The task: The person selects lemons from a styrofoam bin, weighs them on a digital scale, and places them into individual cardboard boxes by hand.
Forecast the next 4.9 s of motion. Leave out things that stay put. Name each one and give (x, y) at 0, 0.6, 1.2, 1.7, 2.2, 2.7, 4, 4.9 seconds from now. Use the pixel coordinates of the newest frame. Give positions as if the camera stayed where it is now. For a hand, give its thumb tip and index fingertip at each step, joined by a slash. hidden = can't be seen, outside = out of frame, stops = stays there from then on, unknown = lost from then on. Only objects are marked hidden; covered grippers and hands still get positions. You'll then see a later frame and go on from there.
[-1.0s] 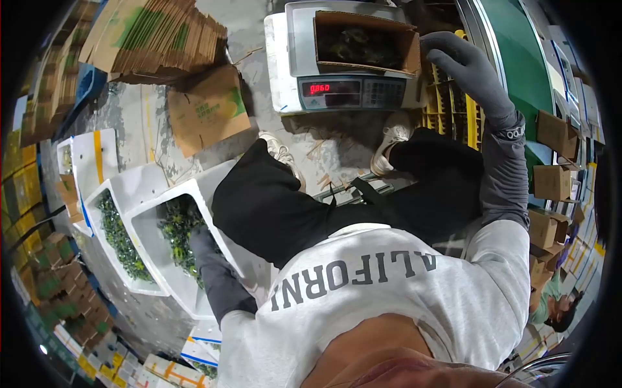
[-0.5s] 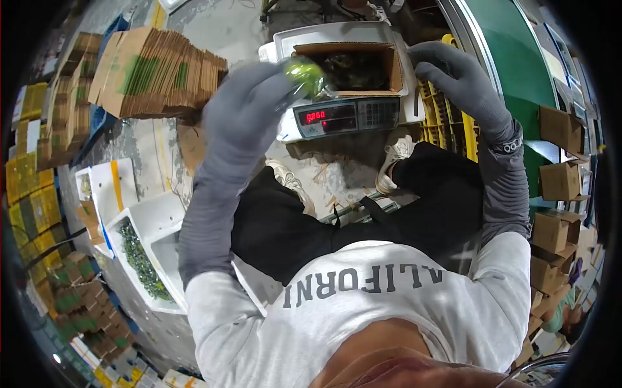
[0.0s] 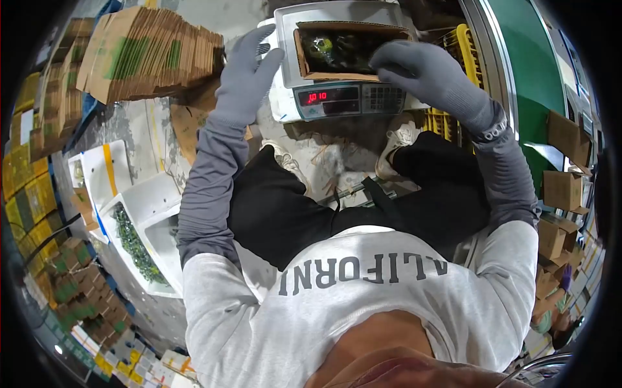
open cardboard box of lemons: (351, 50) (349, 43) (349, 43) (396, 14) (554, 97) hidden hidden hidden
left hand: (282, 53)/(271, 27) (304, 48)/(295, 25) (321, 39)/(309, 29) outside/(356, 6) (547, 79)/(518, 54) (217, 110)/(207, 108) (233, 153)/(230, 151) (203, 128)/(210, 110)
right hand: (383, 72)/(379, 59) (364, 58)/(363, 55) (385, 52)/(392, 54) (438, 42)/(413, 41) (435, 59)/(411, 59) (295, 100)/(282, 108) (233, 136)/(236, 123) (204, 161)/(197, 121)

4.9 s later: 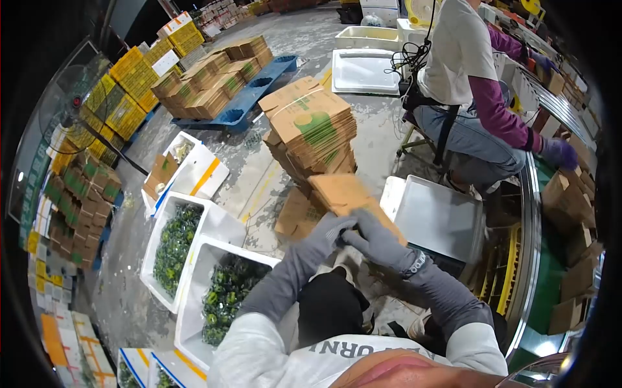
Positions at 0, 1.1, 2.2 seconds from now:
empty cardboard box with green print: (355, 205) (448, 218) (430, 233)
left hand: (354, 220)/(359, 213) (433, 198)/(438, 185) (432, 173)/(413, 163)
right hand: (348, 238)/(352, 213) (462, 182)/(462, 170) (428, 207)/(447, 190)

